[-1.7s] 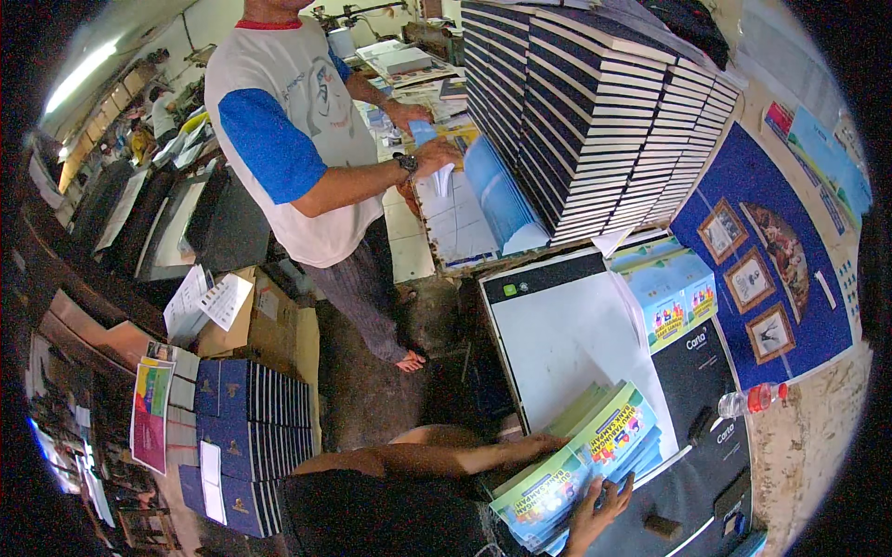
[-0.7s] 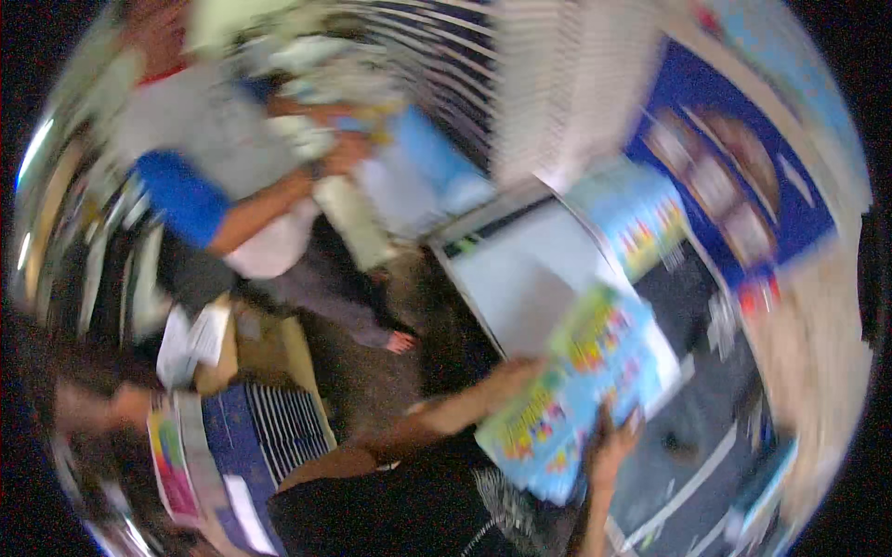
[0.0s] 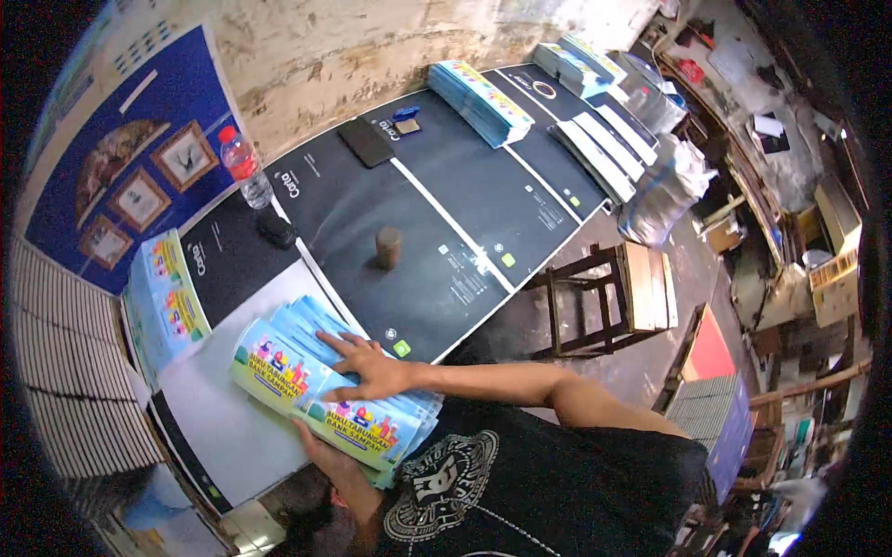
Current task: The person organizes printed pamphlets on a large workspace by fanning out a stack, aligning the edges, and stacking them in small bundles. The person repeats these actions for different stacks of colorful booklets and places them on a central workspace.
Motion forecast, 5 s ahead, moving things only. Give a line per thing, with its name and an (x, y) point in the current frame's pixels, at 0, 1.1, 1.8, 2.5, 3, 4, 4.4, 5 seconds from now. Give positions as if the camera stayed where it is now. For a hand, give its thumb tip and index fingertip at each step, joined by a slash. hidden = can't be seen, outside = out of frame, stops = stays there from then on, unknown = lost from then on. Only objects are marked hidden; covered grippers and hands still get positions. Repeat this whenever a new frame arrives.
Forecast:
stack of blue and green printed booklets: (334, 390) (333, 383) (331, 389) (337, 381) (313, 408) (329, 393) (322, 408) (333, 393)
left hand: (303, 424)/(302, 400) (288, 417)/(300, 393) (295, 416)/(304, 395) (312, 401)/(329, 383) (265, 466)/(275, 443) (312, 400)/(312, 388) (269, 459)/(279, 443) (289, 424)/(302, 412)
right hand: (334, 401)/(331, 378) (331, 384)/(337, 374) (330, 384)/(322, 356) (343, 377)/(331, 327) (347, 380)/(324, 347) (340, 378)/(340, 366) (348, 374)/(331, 350) (350, 373)/(346, 363)

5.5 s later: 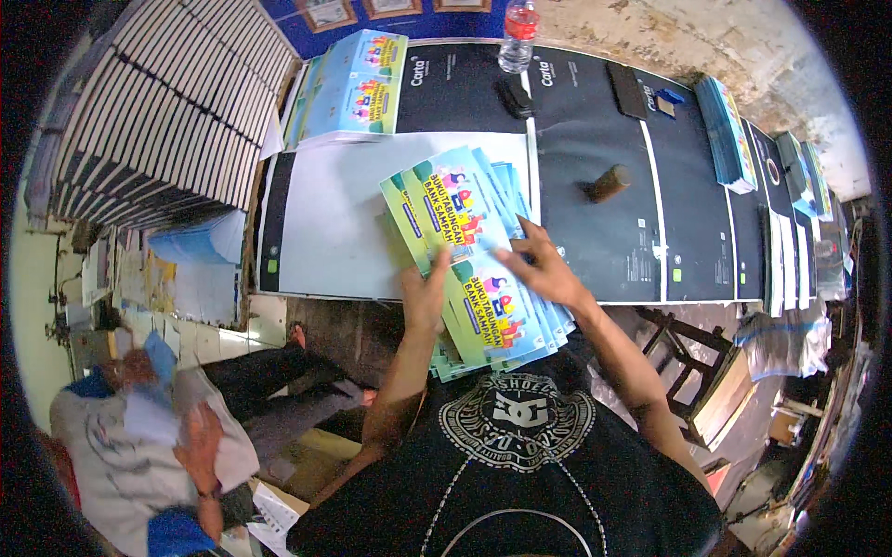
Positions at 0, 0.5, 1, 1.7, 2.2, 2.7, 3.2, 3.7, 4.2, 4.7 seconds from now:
stack of blue and green printed booklets: (474, 262) (468, 263) (461, 265) (451, 204) (584, 236) (576, 217) (576, 235) (546, 228) (524, 225) (526, 233)
left hand: (443, 248)/(448, 242) (437, 263)/(413, 251) (450, 271)/(393, 256) (453, 226)/(402, 201) (461, 237)/(446, 176) (453, 197)/(476, 146) (467, 236)/(495, 167) (482, 238)/(508, 163) (470, 251)/(488, 180) (465, 246)/(473, 175)
right hand: (501, 256)/(500, 246) (498, 260)/(514, 197) (472, 269)/(507, 247) (463, 209)/(483, 168) (533, 200)/(555, 160) (580, 293)/(606, 262) (492, 216)/(523, 141) (489, 254)/(528, 176) (487, 255)/(497, 180) (485, 252)/(504, 178)

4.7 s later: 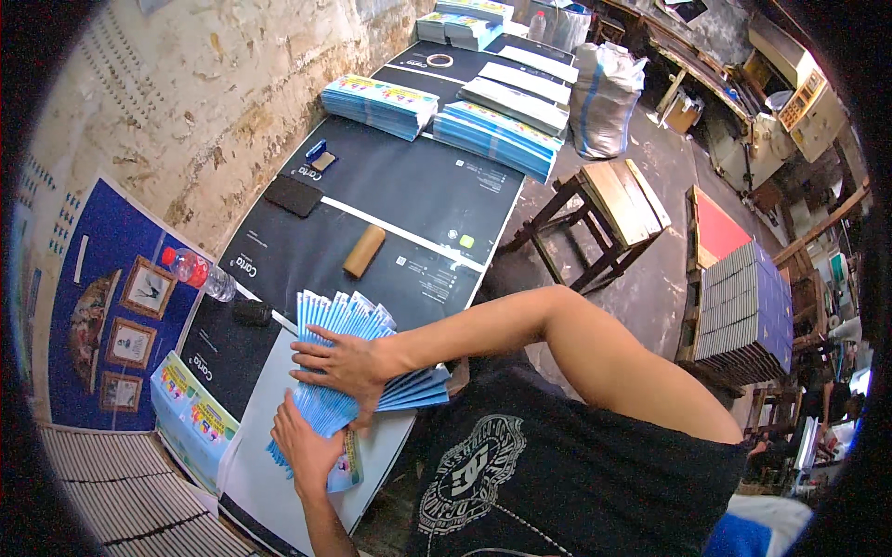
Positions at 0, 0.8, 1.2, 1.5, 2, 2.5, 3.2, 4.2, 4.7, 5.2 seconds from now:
stack of blue and green printed booklets: (351, 376) (335, 375) (339, 373) (338, 391) (339, 396) (356, 383) (361, 392) (359, 385) (383, 392) (361, 367)
left hand: (342, 427)/(288, 393) (373, 417)/(289, 383) (345, 417)/(301, 396) (356, 413)/(311, 388) (351, 414)/(320, 395) (357, 429)/(324, 418) (344, 465)/(322, 455) (375, 447)/(307, 440) (387, 458)/(303, 449) (372, 434)/(300, 433)
right hand: (348, 420)/(296, 376) (360, 406)/(299, 374) (360, 408)/(305, 384) (394, 382)/(316, 356) (397, 343)/(364, 326) (412, 327)/(371, 314) (418, 330)/(373, 310) (429, 343)/(388, 304) (455, 344)/(405, 296) (432, 313)/(408, 281)

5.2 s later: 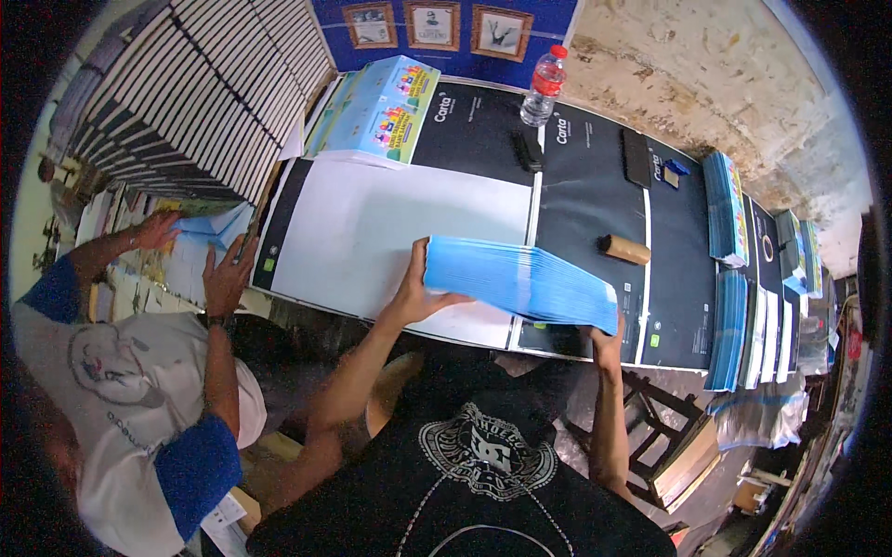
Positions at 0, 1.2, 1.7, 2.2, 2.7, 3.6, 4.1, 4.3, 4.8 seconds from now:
stack of blue and green printed booklets: (521, 281) (517, 304) (526, 297) (516, 297) (500, 298) (502, 296) (486, 305) (494, 292) (496, 284)
left hand: (464, 314)/(435, 237) (461, 355)/(431, 275) (479, 333)/(436, 257) (462, 328)/(438, 266) (437, 318)/(418, 271) (482, 305)/(491, 271) (483, 321)/(494, 271) (498, 297)/(504, 262) (501, 300)/(511, 272)
right hand: (583, 332)/(602, 299) (583, 350)/(607, 312) (589, 337)/(613, 302) (581, 330)/(610, 299) (566, 337)/(595, 306) (567, 336)/(600, 302) (525, 372)/(538, 283) (536, 324)/(543, 271) (520, 319)/(539, 281)

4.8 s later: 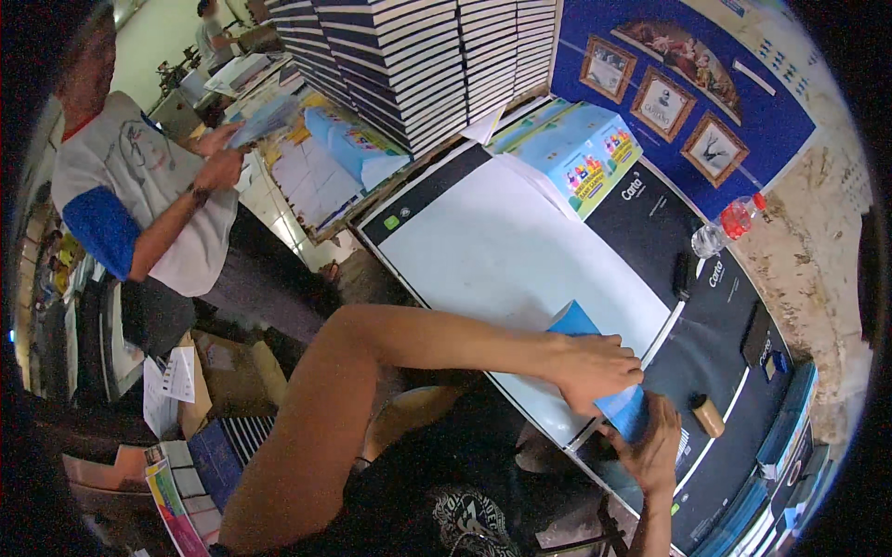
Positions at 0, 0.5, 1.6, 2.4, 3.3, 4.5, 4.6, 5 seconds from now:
stack of blue and green printed booklets: (609, 383) (611, 376) (592, 395) (600, 395) (586, 401) (595, 404) (603, 403) (595, 406)
left hand: (603, 401)/(630, 380) (611, 407)/(614, 396) (553, 391)/(583, 364) (579, 396)/(600, 361) (639, 364)/(654, 339) (615, 339)/(636, 313) (619, 335)/(644, 312) (600, 332)/(621, 313)
right hand: (608, 430)/(648, 404) (628, 423)/(646, 432) (570, 422)/(602, 394) (626, 456)/(656, 415) (621, 430)/(638, 422) (630, 381)/(668, 344) (633, 381)/(674, 343) (624, 397)/(659, 360)

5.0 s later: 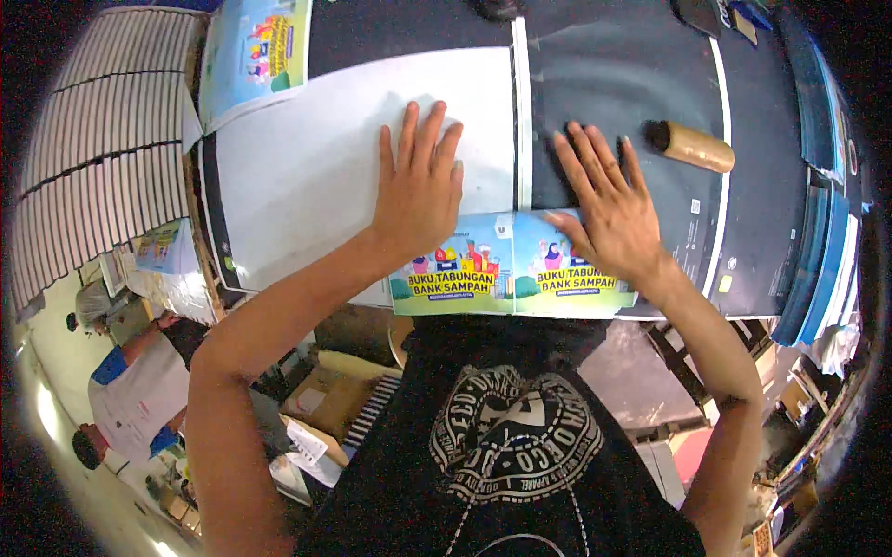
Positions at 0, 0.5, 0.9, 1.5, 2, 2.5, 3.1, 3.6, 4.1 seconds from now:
stack of blue and green printed booklets: (511, 265) (510, 255) (510, 264) (515, 255) (508, 275) (523, 266) (496, 259) (501, 261) (501, 240)
left hand: (454, 166)/(457, 122) (454, 170)/(454, 126) (487, 286)/(499, 197) (487, 273)/(484, 186) (480, 302)/(470, 246) (401, 281)/(394, 219) (369, 272)/(298, 218) (392, 288)/(314, 227) (456, 267)/(466, 209)
right hand: (547, 219)/(560, 140) (561, 211)/(575, 137) (554, 261)/(555, 181) (547, 267)/(552, 189) (548, 300)/(549, 250) (626, 302)/(637, 227) (609, 310)/(665, 235) (610, 309)/(657, 244) (610, 291)/(633, 256)

